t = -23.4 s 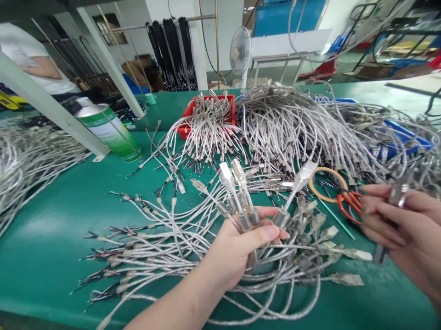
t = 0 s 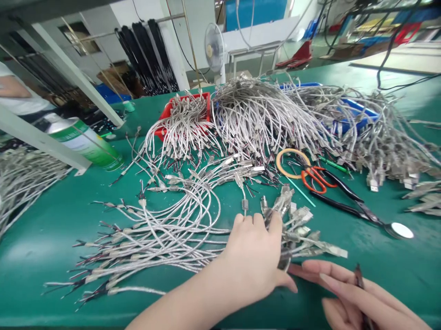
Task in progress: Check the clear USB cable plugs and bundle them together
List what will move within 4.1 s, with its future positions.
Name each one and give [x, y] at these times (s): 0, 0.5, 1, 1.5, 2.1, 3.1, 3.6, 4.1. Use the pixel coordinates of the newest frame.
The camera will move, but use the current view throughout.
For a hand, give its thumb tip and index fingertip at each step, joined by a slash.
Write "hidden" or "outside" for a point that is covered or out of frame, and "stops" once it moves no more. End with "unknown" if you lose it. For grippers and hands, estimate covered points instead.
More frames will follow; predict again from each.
bundle of clear USB cables: [288, 235] [291, 235] [249, 209] [244, 206] [241, 210] [241, 207] [244, 208] [260, 214]
dark metal tweezers: hidden hidden hidden [297, 236] [286, 230] [291, 230] [300, 234] hidden
left hand: [302, 284]/[276, 216] [282, 266]/[285, 214] [266, 211]/[265, 210] [265, 211]/[254, 195] [260, 212]/[248, 196] [256, 211]/[253, 207] [261, 217]/[256, 208] [292, 252]/[269, 209]

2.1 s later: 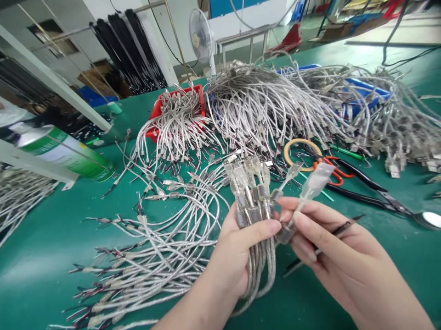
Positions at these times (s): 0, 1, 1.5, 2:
bundle of clear USB cables: [258, 218] [259, 215] [262, 216] [282, 222]
dark metal tweezers: [324, 244] [331, 245] [340, 247] hidden
left hand: [284, 222]/[263, 200] [281, 221]/[272, 214] [291, 231]/[278, 216] [334, 272]/[292, 214]
right hand: [293, 214]/[282, 208] [305, 223]/[298, 230] [305, 226]/[307, 241] unknown

